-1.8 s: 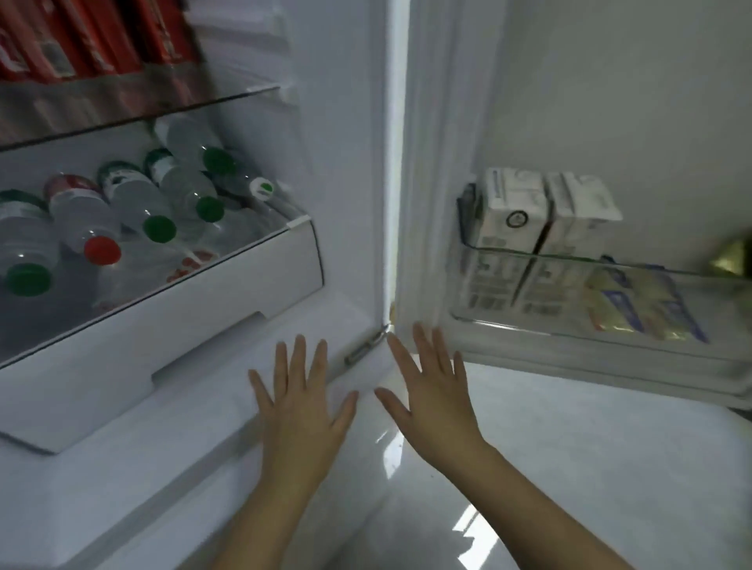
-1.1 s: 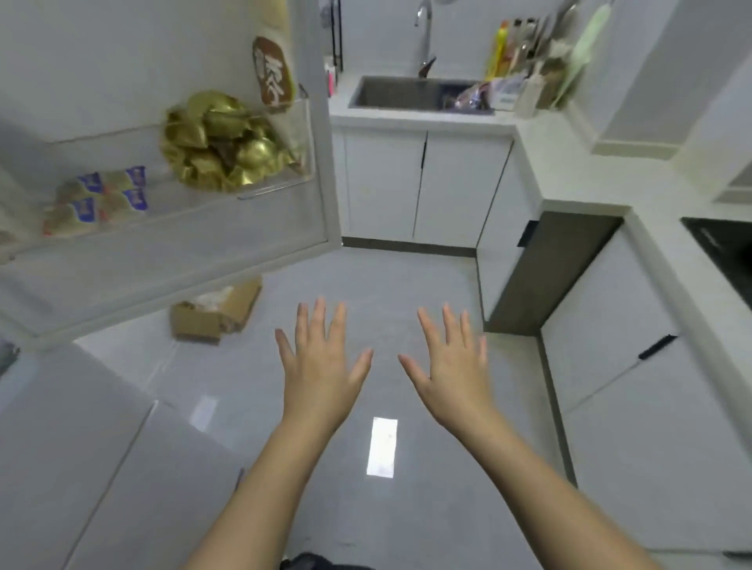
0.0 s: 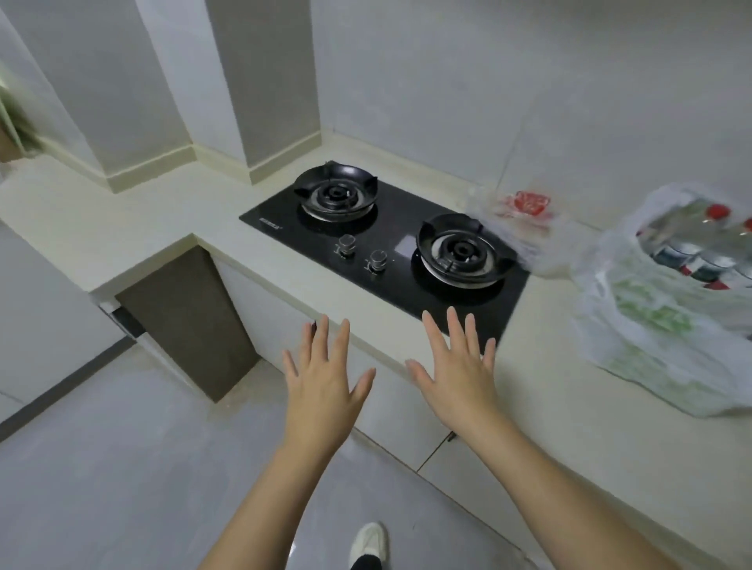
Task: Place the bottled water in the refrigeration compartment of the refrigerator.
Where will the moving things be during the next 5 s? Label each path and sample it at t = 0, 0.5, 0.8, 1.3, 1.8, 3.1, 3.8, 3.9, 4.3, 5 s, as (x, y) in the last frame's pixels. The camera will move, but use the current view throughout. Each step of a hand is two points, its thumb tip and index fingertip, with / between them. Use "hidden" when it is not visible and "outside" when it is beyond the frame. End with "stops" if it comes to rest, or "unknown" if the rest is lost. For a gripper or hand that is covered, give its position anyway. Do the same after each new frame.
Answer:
red-capped water bottle with landscape label: (687, 242) (687, 242) (687, 242) (687, 242) (679, 254) (598, 206) (482, 332) (487, 327) (487, 326) (447, 342)
red-capped water bottle with landscape label: (721, 255) (721, 255) (721, 255) (721, 255) (711, 263) (652, 206) (549, 321) (544, 317) (544, 315) (522, 334)
left hand: (372, 361)/(340, 314) (483, 306)/(470, 261) (570, 278)/(563, 232) (702, 244)/(713, 207) (722, 216)/(713, 206) (653, 130)/(621, 131) (498, 284)/(478, 289) (502, 282)/(482, 288) (506, 290)/(485, 291) (489, 345)/(458, 326)
right hand: (411, 354)/(430, 308) (541, 319)/(571, 286) (642, 291)/(680, 262) (735, 244)/outside (744, 224)/(751, 225) (677, 143)/(690, 142) (550, 284)/(568, 284) (547, 286)/(566, 284) (546, 284)/(563, 281) (506, 347)/(521, 334)

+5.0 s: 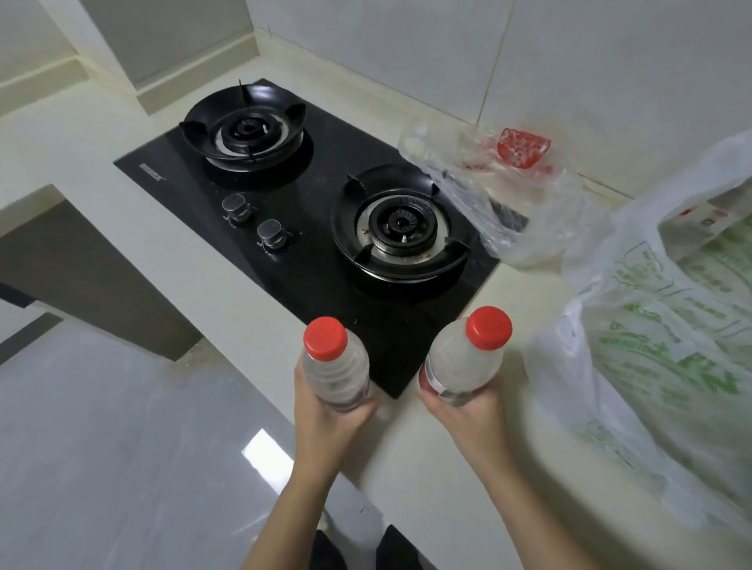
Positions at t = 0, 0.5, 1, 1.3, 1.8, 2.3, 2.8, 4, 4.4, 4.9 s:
red-capped water bottle with landscape label: (337, 369) (332, 371) (279, 305) (5, 299) hidden hidden hidden hidden hidden hidden
red-capped water bottle with landscape label: (462, 358) (465, 362) (457, 271) (353, 214) hidden hidden hidden hidden hidden hidden
left hand: (380, 391)/(343, 353) (369, 388)/(350, 376) (349, 353)/(301, 320) (183, 382)/(62, 325) unknown
right hand: (421, 386)/(450, 365) (411, 384)/(438, 377) (394, 347)/(428, 305) (274, 340)/(326, 268) unknown

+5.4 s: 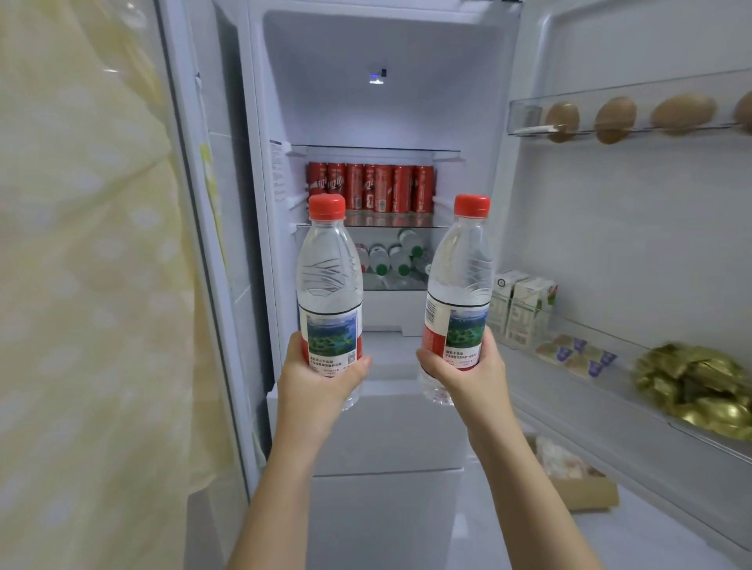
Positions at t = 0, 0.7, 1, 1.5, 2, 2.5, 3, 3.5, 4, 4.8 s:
red-capped water bottle with landscape label: (330, 302) (350, 279) (357, 269) (352, 293) (349, 311) (349, 296) (350, 309) stops
red-capped water bottle with landscape label: (458, 301) (431, 271) (424, 259) (406, 284) (396, 306) (391, 299) (392, 303) (387, 229) (390, 248) (388, 240)
left hand: (368, 362)/(334, 340) (376, 319)/(354, 304) (383, 301)/(360, 291) (370, 320)/(352, 306) (364, 334)/(347, 320) (357, 296)/(337, 289) (362, 272)/(358, 273) (359, 271)/(357, 274) (359, 270)/(356, 273) (365, 274)/(352, 274)
right hand: (417, 355)/(442, 326) (406, 308)/(425, 286) (401, 292)/(419, 270) (386, 315)/(403, 298) (379, 333)/(394, 316) (391, 294)/(407, 282) (386, 274)/(395, 276) (396, 213)/(400, 216) (388, 262)/(397, 250) (391, 250)/(394, 246)

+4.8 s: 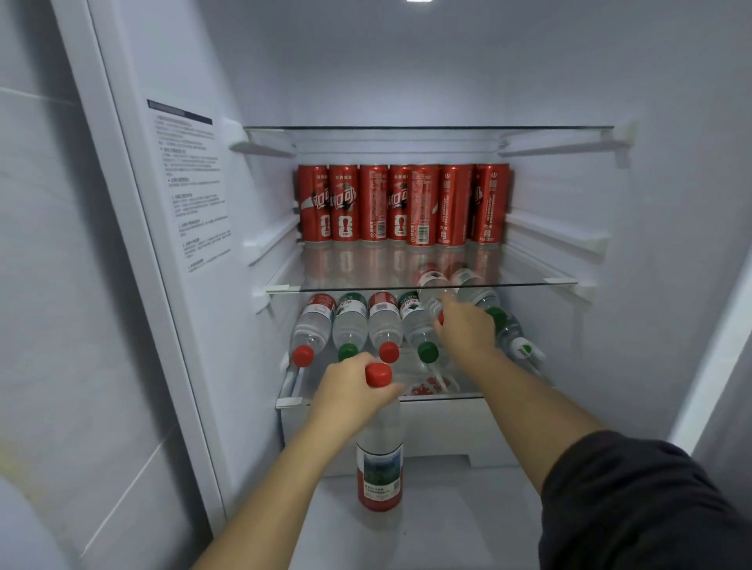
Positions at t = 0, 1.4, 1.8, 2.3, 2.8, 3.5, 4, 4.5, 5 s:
red-capped water bottle with landscape label: (380, 449) (403, 293) (402, 289) (402, 298) (402, 298) hidden hidden hidden hidden
left hand: (407, 381)/(382, 383) (416, 327)/(414, 307) (414, 322)/(414, 301) (450, 414)/(419, 356) outside/(559, 547) unknown
right hand: (442, 312)/(447, 304) (442, 319)/(450, 294) (442, 320)/(447, 298) (476, 415)/(494, 375) outside unknown

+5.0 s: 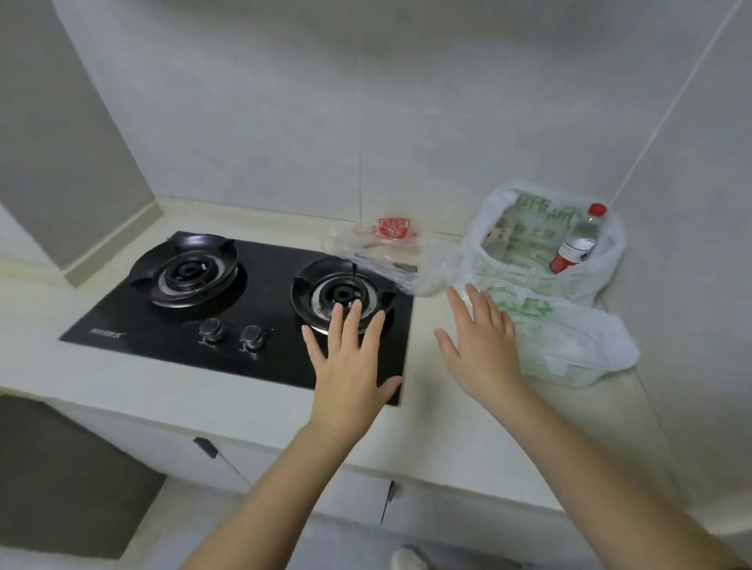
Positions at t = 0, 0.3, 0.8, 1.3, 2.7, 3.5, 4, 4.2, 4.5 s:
red-capped water bottle with red and white label: (578, 241) (578, 241) (574, 246) (572, 250) (421, 316) (429, 376) stops
white-capped clear water bottle: (502, 233) (502, 233) (499, 235) (497, 237) (344, 345) (362, 405) (352, 401) (350, 400) (344, 405)
left hand: (397, 374)/(375, 309) (473, 287)/(462, 234) (528, 215)/(531, 199) (514, 205)/(504, 196) (359, 286)/(339, 287) (370, 369)/(353, 372) (387, 425)/(332, 392) (390, 417)/(359, 387) (384, 419)/(354, 413)
right hand: (440, 327)/(454, 287) (518, 258)/(534, 227) (575, 219)/(585, 207) (584, 212)/(593, 212) (408, 263)/(419, 268) (419, 342)/(436, 345) (416, 403)/(445, 347) (413, 411)/(433, 362) (410, 409)/(422, 376)

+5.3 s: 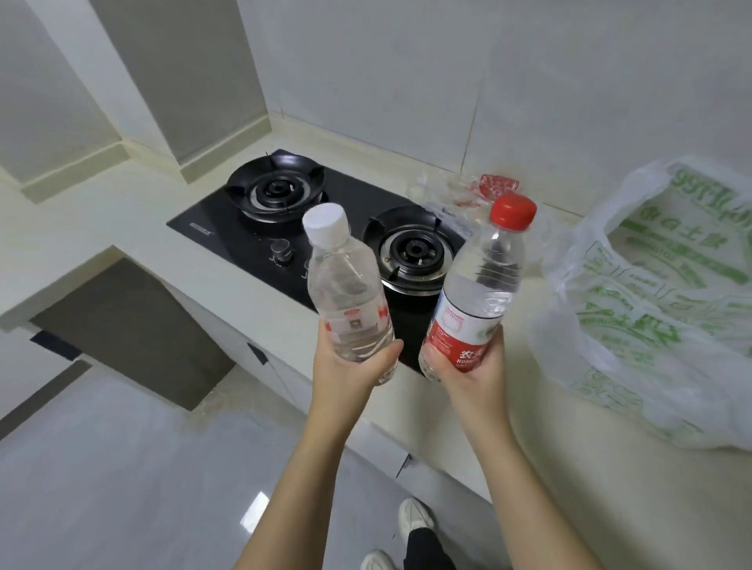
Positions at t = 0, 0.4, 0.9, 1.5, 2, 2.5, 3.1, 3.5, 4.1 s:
red-capped water bottle with red and white label: (476, 294) (394, 235) outside hidden hidden hidden hidden hidden hidden
white-capped clear water bottle: (350, 299) (180, 297) outside hidden hidden hidden hidden hidden hidden
left hand: (397, 348)/(363, 312) (266, 347)/(215, 299) outside unknown
right hand: (426, 354)/(459, 319) (338, 321)/(376, 263) outside unknown

